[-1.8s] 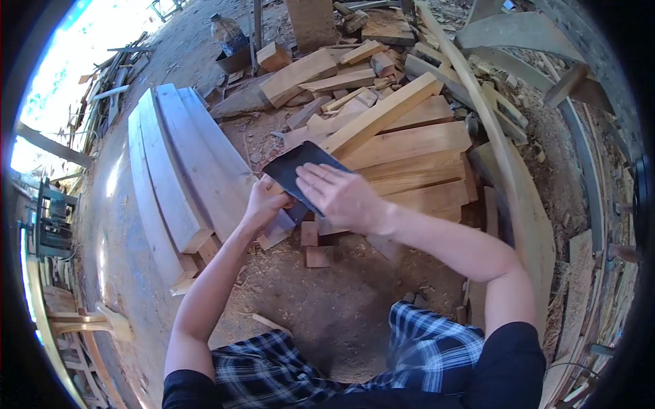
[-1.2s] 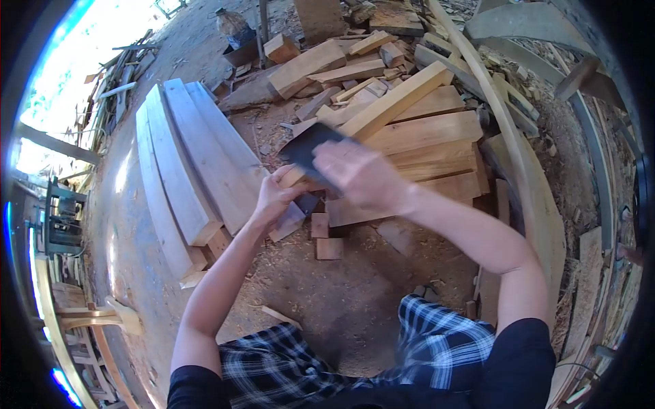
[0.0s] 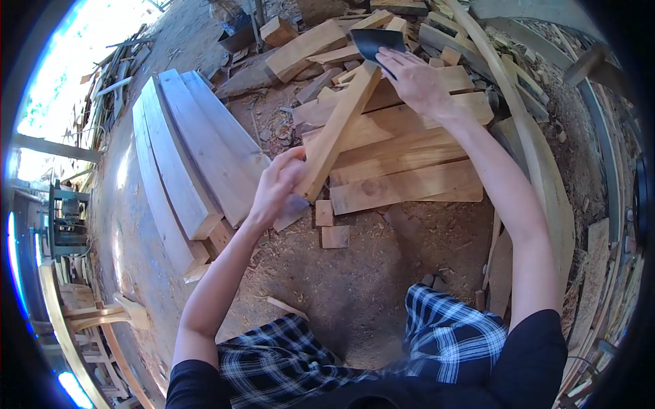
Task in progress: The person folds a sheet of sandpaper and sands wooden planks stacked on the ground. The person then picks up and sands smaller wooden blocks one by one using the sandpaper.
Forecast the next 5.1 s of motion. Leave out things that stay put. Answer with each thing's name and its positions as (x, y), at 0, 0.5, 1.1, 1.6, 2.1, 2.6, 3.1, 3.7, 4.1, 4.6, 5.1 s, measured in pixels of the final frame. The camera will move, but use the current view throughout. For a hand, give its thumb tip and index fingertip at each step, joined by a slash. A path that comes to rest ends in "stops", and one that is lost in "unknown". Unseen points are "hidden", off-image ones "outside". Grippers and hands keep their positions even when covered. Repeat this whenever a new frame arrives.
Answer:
black sandpaper sheet: (379, 47) (349, 61) (460, 50) (452, 81) (461, 71) (501, 109) (485, 110) (425, 96) (423, 91) (427, 90) (429, 92)
yellowish wooden plank with a round knot: (341, 121) (346, 111) (367, 105) (373, 95) (352, 123) (412, 272) (407, 250) (418, 244) stops
small wooden block: (335, 237) (335, 237) (335, 237) (335, 237) (335, 237) (335, 237) (335, 237) (335, 237) (315, 223) (330, 231) (322, 18)
small wooden block: (324, 213) (324, 213) (324, 213) (324, 213) (324, 213) (324, 213) (324, 213) (324, 213) (324, 209) (324, 222) (281, 28)
left hand: (293, 161)/(302, 150) (318, 186)/(310, 157) (308, 180)/(305, 151) (335, 155)/(323, 117) (307, 198)/(299, 174) (369, 283)/(369, 260) (375, 264)/(370, 251) (345, 228)/(319, 208) (334, 229)/(322, 197) (328, 244)/(323, 209) (289, 55)/(286, 64)
right hand: (386, 69)/(378, 53) (363, 99)/(350, 82) (455, 48)/(455, 45) (451, 100)/(451, 82) (459, 86)/(459, 78) (511, 73)/(501, 70) (492, 84)/(484, 87) (431, 112)/(429, 95) stops

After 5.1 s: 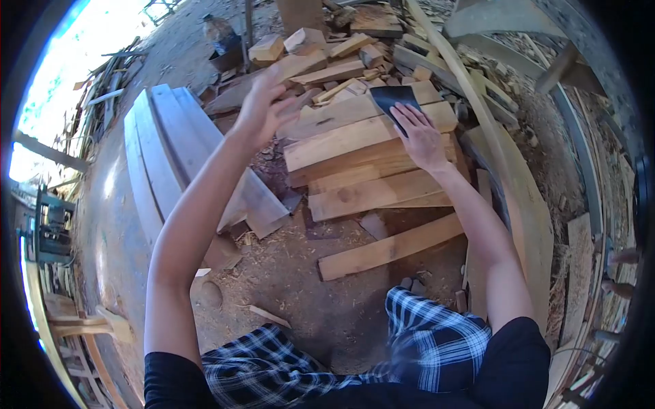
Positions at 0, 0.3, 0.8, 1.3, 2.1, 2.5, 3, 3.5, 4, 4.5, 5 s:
black sandpaper sheet: (397, 104) (396, 104) (397, 104) (393, 113) (353, 155) (379, 124) (444, 101) (469, 95) (488, 90) (338, 147) (342, 145)
pinkish curved wooden plank: (366, 133) (366, 133) (370, 133) (373, 147) (377, 144) (374, 148) (379, 148) (384, 143) (380, 132) (387, 133) (386, 132)
small wooden block: (305, 41) (275, 65) stops
small wooden block: (268, 49) (337, 59) stops
left hand: (274, 72)/(272, 81) (298, 139)/(274, 125) (297, 156)/(302, 153) (303, 174)/(308, 169) (295, 165)/(311, 164) (296, 164)/(317, 161) (304, 170)/(325, 166) (311, 159)/(324, 165) (322, 174)/(311, 150) (325, 177)/(313, 156) (329, 176)/(316, 153)
right hand: (398, 126)/(395, 108) (399, 127)/(396, 109) (400, 128)/(396, 108) (397, 139)/(397, 124) (378, 171)/(367, 155) (390, 150)/(390, 134) (432, 124)/(437, 110) (463, 112)/(469, 110) (475, 98)/(475, 97) (365, 164)/(354, 148) (367, 159)/(357, 144)

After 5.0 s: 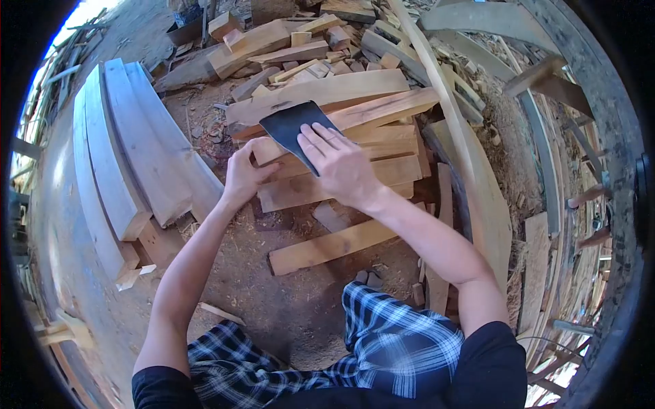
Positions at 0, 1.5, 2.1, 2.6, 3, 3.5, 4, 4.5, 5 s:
black sandpaper sheet: (300, 131) (451, 110) (449, 104) (458, 81) (301, 149) (371, 108) (433, 91) (443, 90) (378, 93)
pinkish curved wooden plank: (348, 119) (344, 120) (344, 120) (339, 132) (344, 135) (339, 136) (339, 136) (339, 126) (343, 132)
left hand: (282, 164)/(269, 138) (248, 141)/(256, 147) (242, 129)/(260, 134) (267, 157)/(247, 143) (253, 154)/(271, 151) (248, 153)/(269, 154) (261, 160)/(273, 163) (270, 145)/(263, 122) (274, 147)/(264, 119)
right hand: (327, 148)/(316, 131) (457, 101)/(450, 102) (461, 102)/(445, 95) (444, 95)/(446, 93) (322, 174)/(314, 151) (372, 136)/(371, 118) (427, 106)/(428, 99) (434, 103)/(436, 93) (387, 123)/(384, 110)

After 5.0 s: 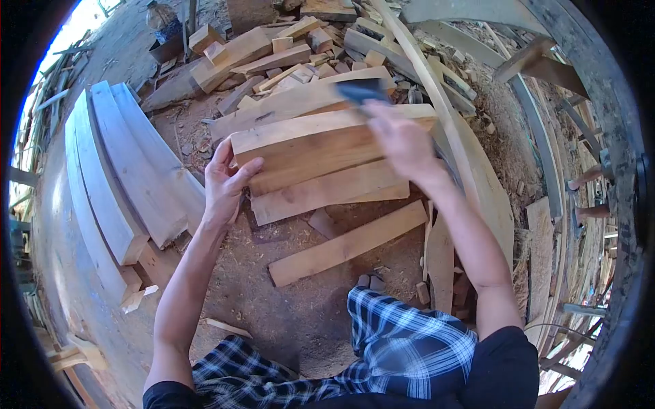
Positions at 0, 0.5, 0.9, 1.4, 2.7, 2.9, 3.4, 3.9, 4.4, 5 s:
black sandpaper sheet: (362, 94) (396, 101) (461, 118) (424, 119) (406, 72) (411, 77) (263, 147) (302, 131) (367, 60) (366, 62)
pinkish curved wooden plank: (330, 138) (342, 148) (354, 172) (346, 248) (352, 248) stops
pale curved plank with a dark streak: (299, 101) (299, 101) (299, 101) (299, 101) (303, 102) (303, 110) (316, 114) (318, 123) (303, 137) (300, 132)
left hand: (260, 161)/(248, 133) (282, 163)/(267, 135) (282, 171)/(281, 151) (265, 268)/(273, 270) (245, 148)/(221, 115) (252, 161)/(226, 129) (272, 182)/(243, 148) (274, 192)/(248, 158) (250, 183)/(261, 182) (268, 195)/(255, 168)
right hand: (375, 124)/(371, 111) (400, 121)/(398, 113) (462, 114)/(453, 123) (427, 117)/(425, 126) (405, 71)/(401, 76) (410, 75)/(405, 80) (292, 167)/(278, 146) (324, 146)/(313, 128) (368, 78)/(368, 65) (352, 93)/(348, 86)

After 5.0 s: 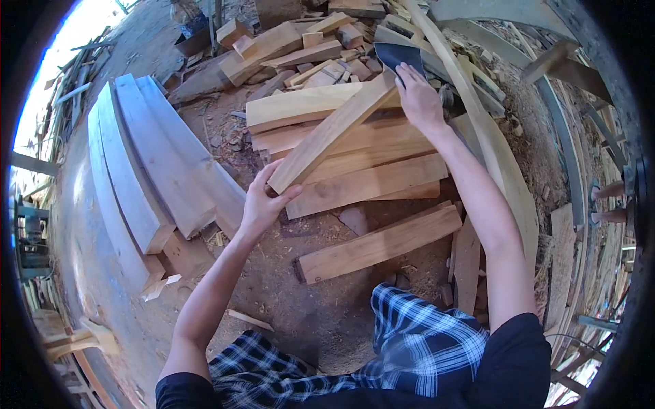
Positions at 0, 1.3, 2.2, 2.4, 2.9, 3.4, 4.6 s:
black sandpaper sheet: (400, 60) (358, 82) (385, 55) (335, 99) (355, 65) (336, 69) hidden
pale curved plank with a dark streak: (333, 128) (331, 128) (322, 122) (326, 118) (323, 119) (323, 118) (354, 153)
left hand: (301, 189)/(287, 161) (257, 173)/(274, 170) (276, 176)/(287, 174) (285, 178)/(287, 164) (293, 184)/(273, 160) (292, 183)/(277, 164) (293, 214)/(296, 196)
right hand: (386, 90)/(382, 83) (366, 115)/(358, 102) (384, 79)/(385, 65) (345, 129)/(337, 109) (357, 91)/(353, 81) (349, 112)/(343, 92) (428, 60)/(428, 51)

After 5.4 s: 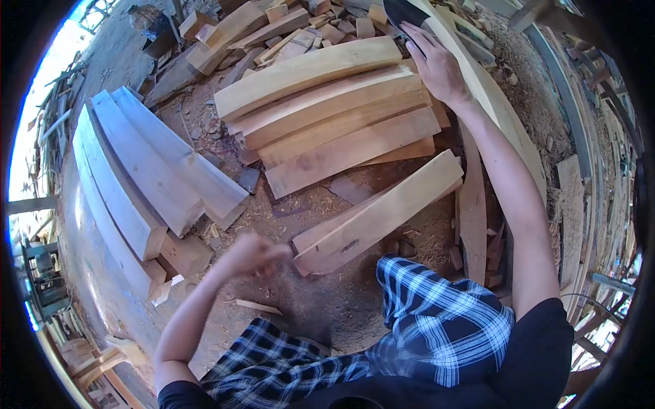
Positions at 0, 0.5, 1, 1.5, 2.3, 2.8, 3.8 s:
black sandpaper sheet: (405, 14) (392, 22) (436, 36) (435, 30) (338, 70) (388, 5) (244, 132)
light yellow curved wooden plank: (305, 72) (303, 69) (307, 58) (310, 111) (285, 124) (253, 82) (270, 109)
left hand: (288, 255)/(274, 261) (242, 108)/(222, 80) (242, 107)/(230, 68) (230, 181)/(205, 133) (196, 155)/(216, 149) (202, 139)/(193, 104) (218, 178)/(213, 136)
right hand: (410, 43)/(405, 25) (399, 53)/(393, 36) (436, 59)/(433, 46) (434, 54)/(429, 41) (354, 115)/(347, 89) (384, 30)/(382, 19) (281, 157)/(264, 138)

